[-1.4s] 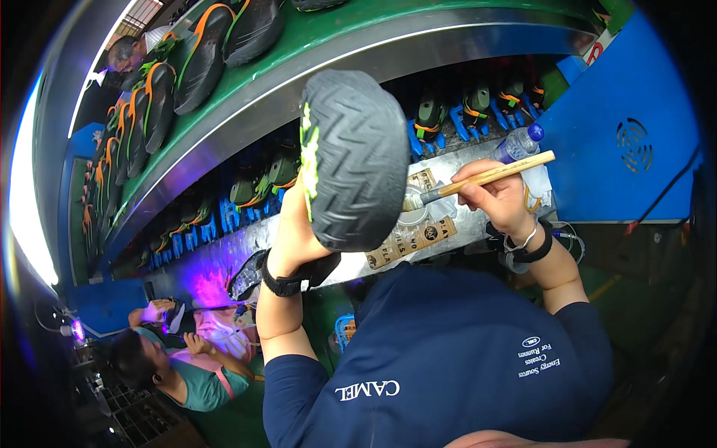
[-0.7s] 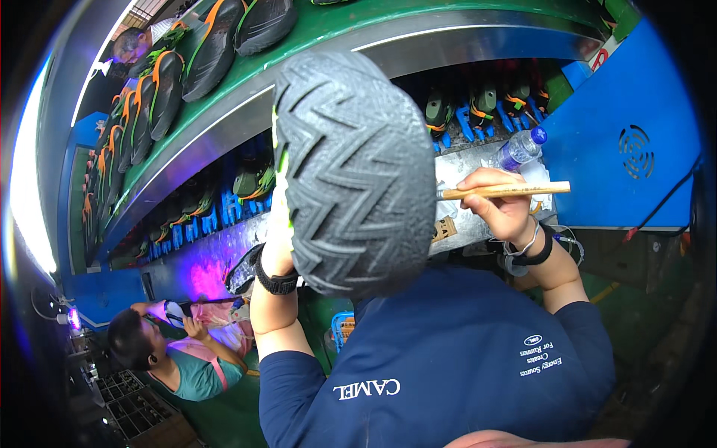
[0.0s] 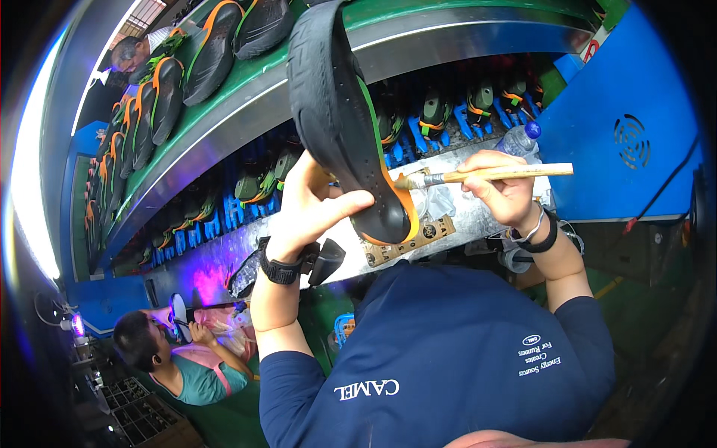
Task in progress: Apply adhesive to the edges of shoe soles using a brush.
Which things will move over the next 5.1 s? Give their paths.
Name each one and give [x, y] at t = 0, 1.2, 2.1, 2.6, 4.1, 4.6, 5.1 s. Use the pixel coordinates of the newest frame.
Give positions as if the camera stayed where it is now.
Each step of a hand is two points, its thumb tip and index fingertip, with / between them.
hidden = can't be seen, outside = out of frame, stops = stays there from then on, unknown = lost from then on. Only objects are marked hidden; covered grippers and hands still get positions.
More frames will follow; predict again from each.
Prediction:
wooden-handled glue brush: [484, 175] [485, 123] [601, 294] [591, 215] [447, 190] [494, 180] [501, 188]
black sole with orange and green trim: [350, 129] [372, 158] outside outside hidden hidden hidden
black sole with orange and green trim: outside outside outside outside [288, 215] [342, 140] [354, 152]
left hand: [371, 198]/[349, 141] [376, 193]/[369, 147] outside outside [300, 252]/[292, 200] [376, 215]/[363, 168] [352, 215]/[340, 158]
right hand: [470, 181]/[464, 169] [461, 124]/[461, 107] [602, 296]/[603, 288] [589, 215]/[587, 206] [436, 197]/[437, 194] [479, 188]/[474, 177] [482, 194]/[480, 183]

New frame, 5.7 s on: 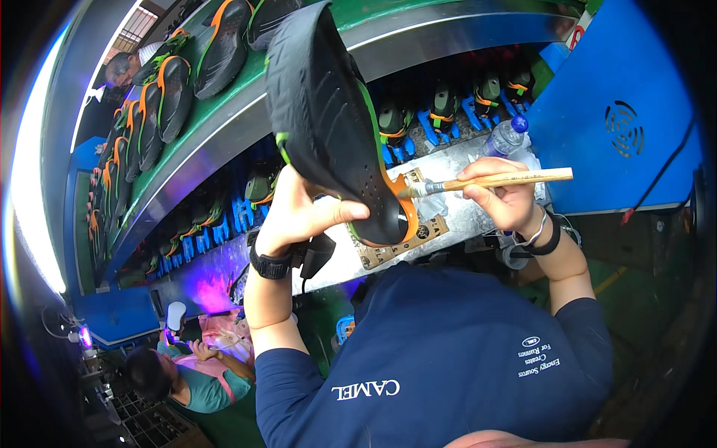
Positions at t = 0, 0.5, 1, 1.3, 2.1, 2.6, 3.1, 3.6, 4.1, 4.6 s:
wooden-handled glue brush: [484, 181] [483, 187] [489, 141] [491, 149] [550, 182] [597, 273] [572, 206] [563, 195] [515, 189] [429, 194]
black sole with orange and green trim: [339, 129] [352, 135] [369, 155] [375, 157] [453, 94] outside outside outside outside hidden
black sole with orange and green trim: [271, 19] [271, 19] [271, 19] [271, 19] [271, 19] [271, 19] outside outside [266, 8] [286, 235]
left hand: [364, 213]/[346, 144] [367, 188]/[349, 124] [377, 211]/[365, 137] [383, 211]/[369, 138] [440, 150]/[429, 79] outside [336, 13]/[268, 13] outside [273, 12]/outside [279, 274]/[301, 208]
right hand: [468, 188]/[464, 178] [458, 191]/[453, 185] [463, 138]/[461, 125] [462, 148]/[461, 130] [556, 185]/[548, 171] [601, 274]/[598, 266] [575, 206]/[570, 199] [565, 195]/[557, 186] [504, 192]/[499, 186] [419, 201]/[420, 200]

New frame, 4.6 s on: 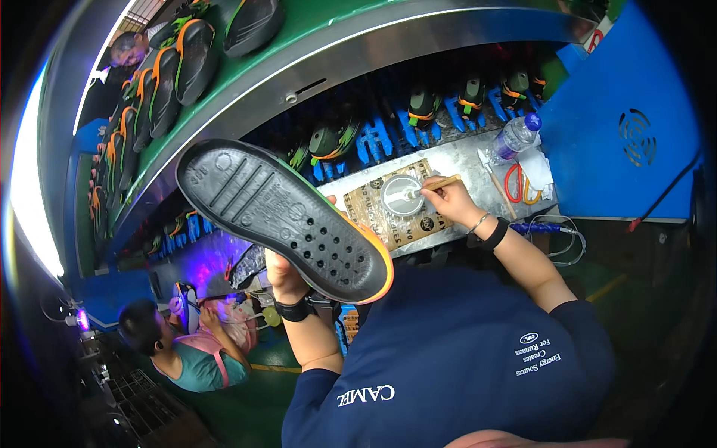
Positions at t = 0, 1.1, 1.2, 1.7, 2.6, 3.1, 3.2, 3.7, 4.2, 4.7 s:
wooden-handled glue brush: [435, 186] [486, 183] [485, 186] [486, 199] [484, 198] [493, 151] [497, 135] [597, 200] [595, 255] [562, 188]
black sole with orange and green trim: [286, 222] [328, 170] [329, 175] [327, 179] [335, 134] [360, 158] [369, 159] outside outside outside
black sole with orange and green trim: [253, 25] [253, 25] [253, 25] [253, 25] [253, 25] [253, 25] [253, 25] [253, 25] [253, 25] outside
left hand: [277, 263]/[302, 194] [372, 229]/[350, 168] [372, 229]/[350, 169] [371, 228]/[352, 169] [360, 190]/[342, 123] [379, 207]/[367, 139] [382, 207]/[371, 138] outside/[437, 2] outside [303, 9]/[232, 4]
right hand: [424, 192]/[425, 191] [468, 184]/[466, 172] [467, 189]/[464, 177] [467, 207]/[465, 195] [460, 206]/[453, 199] [468, 150]/[466, 141] [469, 134]/[468, 125] [590, 199]/[591, 186] [593, 254]/[593, 244] [560, 189]/[558, 177]

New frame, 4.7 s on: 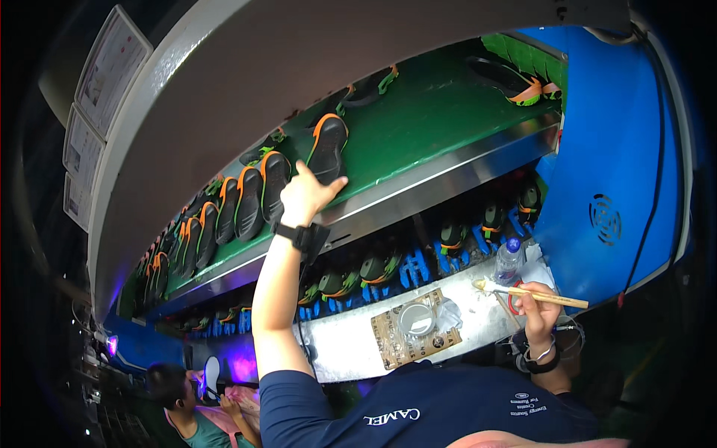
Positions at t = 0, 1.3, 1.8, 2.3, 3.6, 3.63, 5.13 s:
wooden-handled glue brush: [530, 295] [441, 310] [460, 292] [455, 290] [459, 306] [458, 306] [478, 326]
black sole with orange and green trim: [326, 149] [326, 321] [331, 303] [357, 297] [381, 264] [382, 263] [406, 252]
left hand: [341, 179]/[294, 165] [300, 332]/[329, 316] [360, 334]/[349, 307] [374, 333]/[365, 298] [379, 300]/[371, 265] [379, 300]/[371, 265] [409, 287]/[402, 243]
right hand: [526, 296]/[526, 287] [432, 316]/[434, 314] [451, 297]/[450, 292] [442, 296]/[439, 289] [442, 311]/[439, 307] [440, 314]/[437, 310] [460, 329]/[458, 322]

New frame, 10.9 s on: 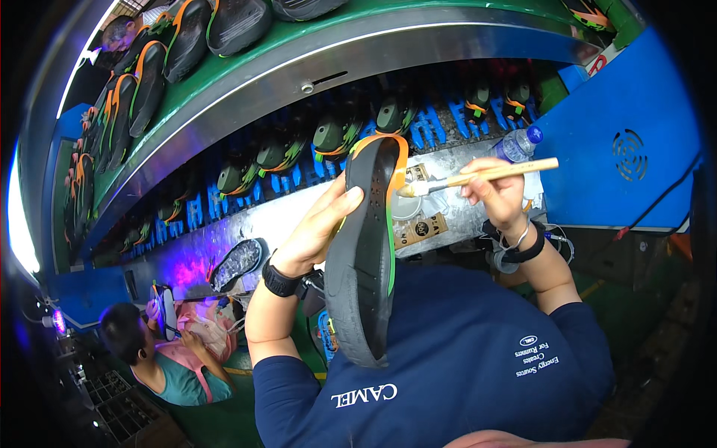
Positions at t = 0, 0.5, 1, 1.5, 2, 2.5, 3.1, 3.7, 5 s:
wooden-handled glue brush: [479, 176] [470, 176] [471, 221] [469, 197] [484, 142] [591, 179] [587, 213] [583, 236] [579, 251]
black sole with orange and green trim: [364, 249] [371, 244] [363, 234] [366, 236] [347, 243] [435, 59] outside outside outside
left hand: [366, 189]/[373, 162] [371, 187]/[369, 149] [363, 175]/[355, 135] [367, 179]/[360, 138] [355, 170]/[375, 170] [360, 24]/[369, 6] outside outside outside
right hand: [471, 179]/[465, 167] [451, 181]/[447, 173] [449, 236]/[444, 224] [448, 207]/[442, 198] [468, 148]/[465, 134] [595, 183]/[591, 167] unknown

